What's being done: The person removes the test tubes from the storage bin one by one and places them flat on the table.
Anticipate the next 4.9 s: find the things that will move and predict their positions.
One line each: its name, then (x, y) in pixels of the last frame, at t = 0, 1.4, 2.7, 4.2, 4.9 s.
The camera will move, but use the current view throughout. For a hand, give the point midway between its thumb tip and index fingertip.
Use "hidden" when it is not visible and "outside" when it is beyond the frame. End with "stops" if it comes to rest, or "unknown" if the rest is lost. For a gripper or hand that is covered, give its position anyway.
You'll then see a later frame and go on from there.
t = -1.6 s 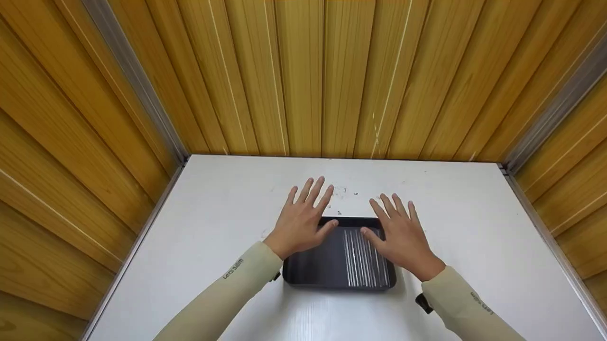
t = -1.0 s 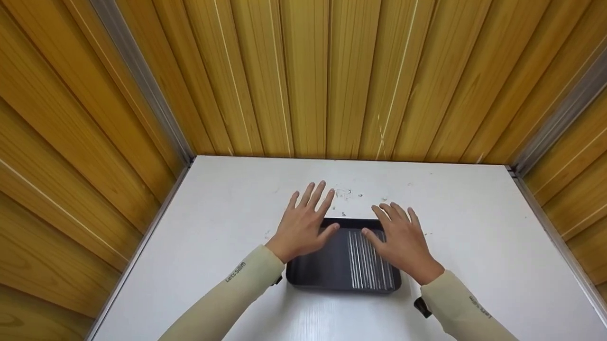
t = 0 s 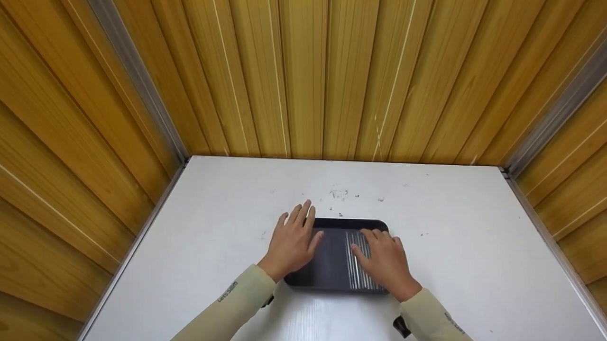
left hand: (324, 224) (293, 251) stops
right hand: (362, 243) (353, 258) (346, 256) (347, 254) (349, 252)

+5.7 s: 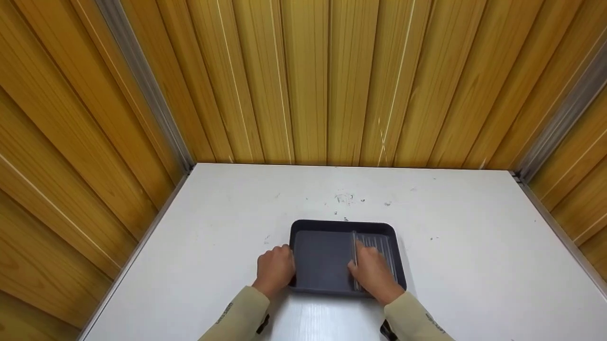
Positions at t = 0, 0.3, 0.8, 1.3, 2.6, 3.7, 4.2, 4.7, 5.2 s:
clear glass test tube: (356, 259) (358, 259) (361, 258) (364, 258) (374, 258) (380, 258) (386, 257) (389, 256) (393, 256)
right hand: (358, 254) (359, 253) (362, 251) (366, 250) (377, 250) (384, 250) (389, 248) (393, 248) (396, 248)

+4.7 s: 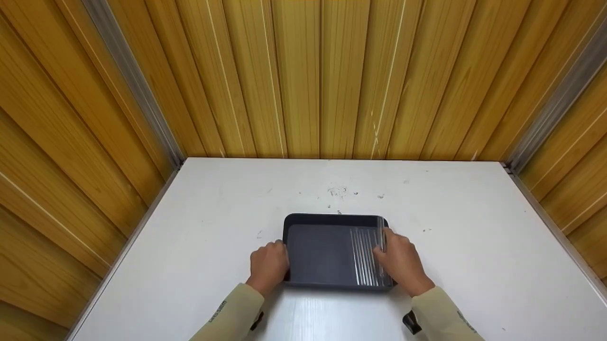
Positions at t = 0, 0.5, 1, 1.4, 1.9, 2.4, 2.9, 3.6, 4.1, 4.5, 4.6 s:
clear glass test tube: (382, 248) (386, 248) (389, 248) (394, 246) (397, 247) (398, 248) (398, 251) (398, 254) stops
right hand: (386, 240) (389, 240) (393, 240) (398, 239) (402, 239) (403, 240) (403, 244) (402, 250) stops

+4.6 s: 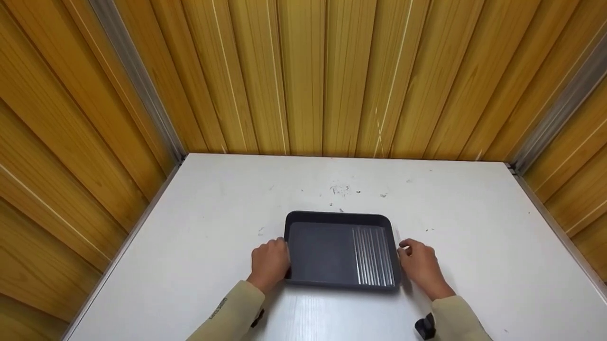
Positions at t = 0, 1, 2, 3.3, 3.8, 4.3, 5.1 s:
right hand: (405, 251) (396, 240) (362, 247) (354, 253) stops

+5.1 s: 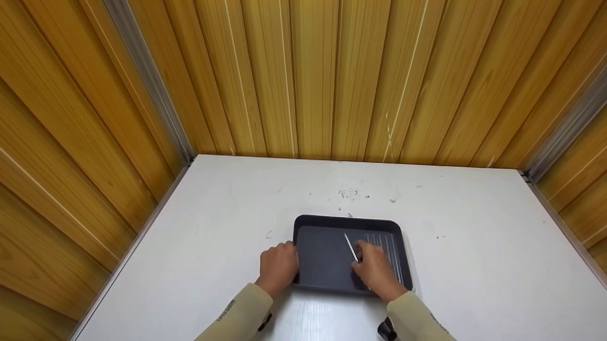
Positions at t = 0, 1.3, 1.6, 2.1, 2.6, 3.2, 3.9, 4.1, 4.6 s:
clear glass test tube: (358, 260) (366, 257) (369, 255) (374, 253) (377, 252) (385, 253) (399, 251) (402, 251) (408, 254)
right hand: (359, 259) (370, 251) (372, 251) (378, 249) (380, 248) (389, 247) (403, 246) (406, 246) (412, 248)

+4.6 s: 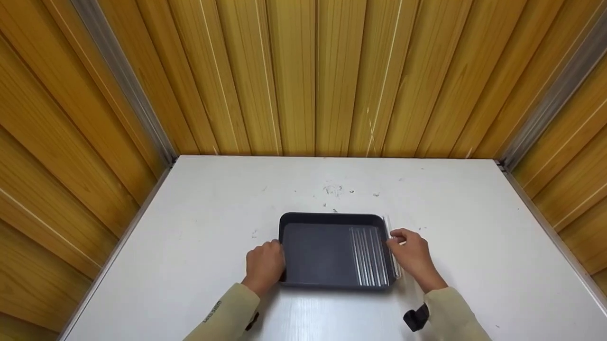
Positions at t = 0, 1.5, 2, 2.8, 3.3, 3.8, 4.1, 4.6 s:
clear glass test tube: (392, 246) (396, 254) (396, 255) (397, 256) (396, 258) (396, 258) (396, 258) hidden

